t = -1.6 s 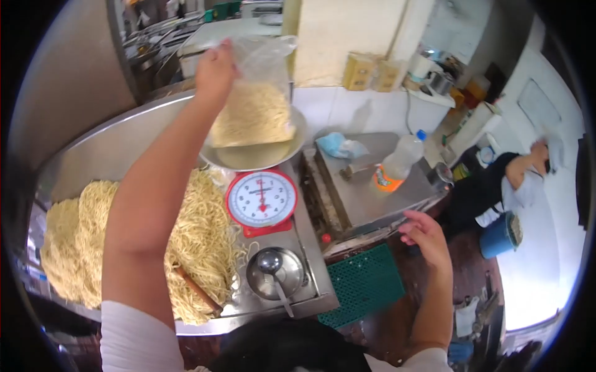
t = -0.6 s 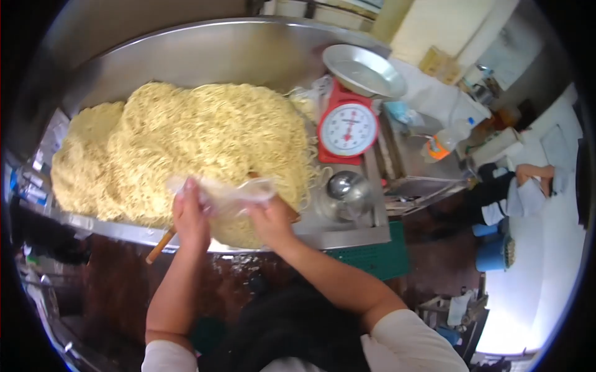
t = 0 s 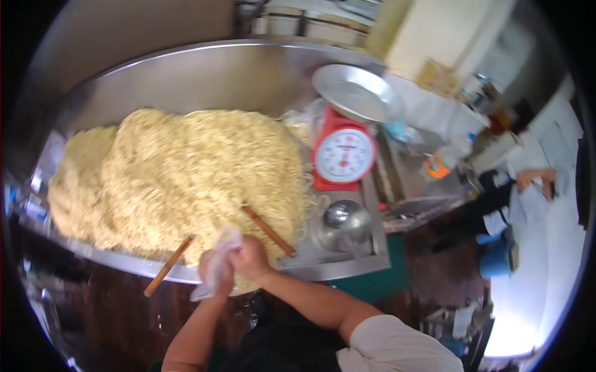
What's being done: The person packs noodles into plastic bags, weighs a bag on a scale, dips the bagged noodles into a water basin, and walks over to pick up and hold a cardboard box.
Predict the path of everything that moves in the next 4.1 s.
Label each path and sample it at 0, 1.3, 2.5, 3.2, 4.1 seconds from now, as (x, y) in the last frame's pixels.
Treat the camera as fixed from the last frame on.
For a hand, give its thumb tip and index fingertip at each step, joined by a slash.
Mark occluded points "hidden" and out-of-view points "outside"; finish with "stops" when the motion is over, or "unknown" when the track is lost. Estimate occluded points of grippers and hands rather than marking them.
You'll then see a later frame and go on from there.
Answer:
clear bag of noodles: (233, 274) (215, 275) (220, 271) (193, 268) (204, 266)
left hand: (227, 254)/(227, 247) (214, 243)/(202, 223) (200, 237)/(194, 226) (198, 253)/(196, 251) (208, 264)/(205, 257)
right hand: (227, 245)/(228, 243) (203, 245)/(206, 249) (204, 222)/(200, 227) (205, 253)/(201, 236) (210, 270)/(210, 268)

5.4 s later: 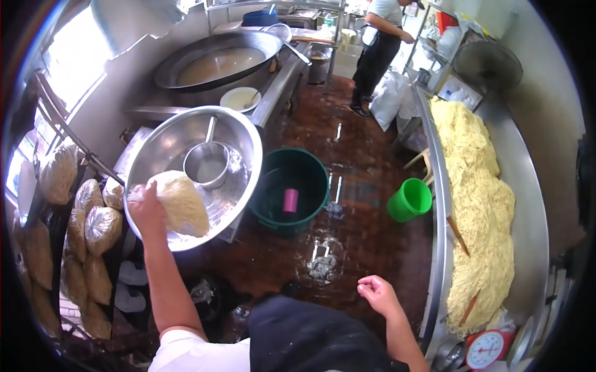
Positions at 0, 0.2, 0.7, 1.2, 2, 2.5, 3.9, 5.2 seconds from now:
clear bag of noodles: (180, 202) (158, 196) (180, 190) (171, 153) (171, 153) (171, 153) (172, 180) hidden
metal dipper with long handle: (207, 164) (207, 164) (207, 164) (207, 164) (222, 126) (255, 83) (221, 76) (376, 67)
left hand: (155, 178)/(152, 192) (135, 172)/(136, 183) (161, 182)/(161, 187) (196, 182)/(198, 185) (195, 125)/(197, 130) (224, 84)/(227, 85) (180, 192)/(175, 210) (437, 119)/(440, 109)
right hand: (360, 286)/(360, 283) (355, 280)/(356, 277) (349, 239)/(349, 238) (305, 183)/(308, 184) (271, 113)/(269, 109) (291, 114)/(294, 114) (253, 120)/(258, 120) (441, 216)/(438, 217)

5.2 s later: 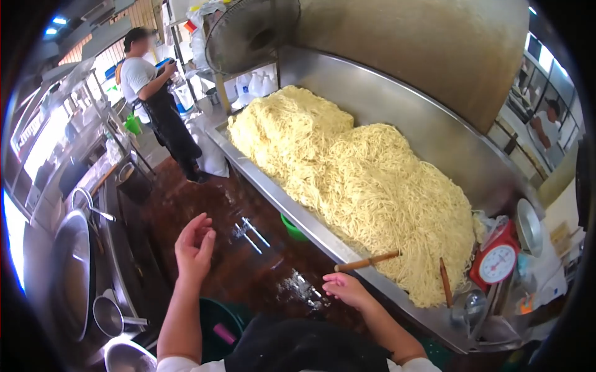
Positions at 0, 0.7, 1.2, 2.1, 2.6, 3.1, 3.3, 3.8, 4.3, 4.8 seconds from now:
thin translucent plastic bag: hidden hidden hidden hidden (181, 31) (176, 88) (212, 108) (248, 128) (232, 123) (230, 117)
left hand: (211, 233)/(203, 215) (213, 110)/(212, 101) (171, 39)/(168, 39) (200, 21)/(198, 18) (168, 36)/(170, 36) (183, 80)/(188, 79) (220, 98)/(222, 94) (233, 112)/(234, 106) (227, 109)/(228, 108) (223, 98)/(223, 99)
right hand: (325, 286)/(325, 279) (280, 206)/(283, 201) (287, 170)/(293, 168) (247, 138)/(256, 143) (244, 140)/(252, 143) (241, 132)/(247, 133) (219, 111)/(223, 114) (271, 125)/(282, 119) (295, 127)/(303, 115) (314, 31)/(319, 24)

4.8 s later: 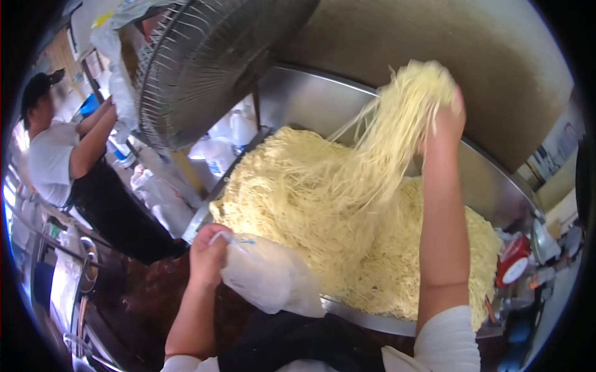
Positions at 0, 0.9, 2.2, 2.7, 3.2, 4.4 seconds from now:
thin translucent plastic bag: (270, 276) (305, 190) (299, 231) (254, 252) (294, 261) (314, 226)
handful of yellow noodles: (405, 116) hidden hidden (311, 226) (323, 195) (320, 88)
left hand: (227, 232)/(227, 233) (234, 150)/(242, 160) (316, 183)/(323, 172) (242, 222)/(244, 199) (342, 218)/(340, 188) (309, 22)/(326, 12)
right hand: (430, 89)/(434, 74) (328, 243)/(328, 221) (320, 218)/(316, 196) (323, 222)/(326, 215) (310, 191)/(316, 180) (342, 183)/(337, 180)

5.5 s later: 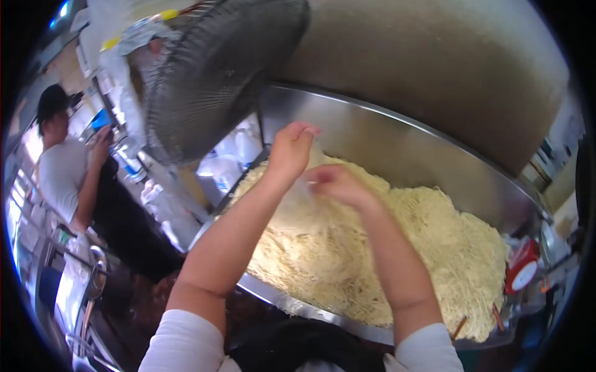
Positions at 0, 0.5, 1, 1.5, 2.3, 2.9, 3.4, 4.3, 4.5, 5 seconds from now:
thin translucent plastic bag: (300, 203) (274, 208) (305, 240) (278, 196) (318, 221) hidden hidden hidden hidden hidden
handful of yellow noodles: hidden (320, 202) (332, 176) (311, 98) hidden hidden hidden hidden hidden hidden
left hand: (317, 132)/(320, 131) (280, 160)/(288, 150) (337, 206)/(339, 190) (316, 86)/(328, 87) (300, 201)/(296, 168) (508, 348)/(518, 337) unknown
right hand: (307, 188)/(306, 175) (327, 207)/(326, 198) (332, 171)/(330, 158) (328, 216)/(327, 212) (458, 280)/(462, 268) (508, 363)/(505, 359) unknown

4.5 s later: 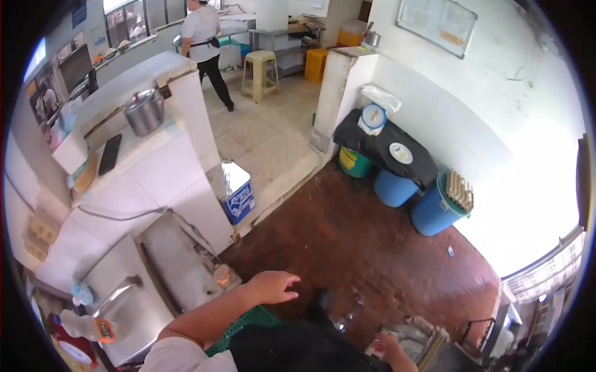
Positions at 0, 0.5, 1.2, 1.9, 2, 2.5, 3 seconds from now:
left hand: (296, 296)/(299, 280) (264, 195)/(255, 198) (237, 66)/(239, 73) (262, 34)/(261, 38) (269, 34)/(268, 39) (285, 38)/(285, 42) (288, 27)/(290, 30)
right hand: (377, 329)/(375, 332) (347, 161)/(346, 172) (290, 70)/(289, 80) (308, 62)/(307, 70) (312, 64)/(309, 72) (322, 43)/(319, 47) (296, 16)/(297, 17)

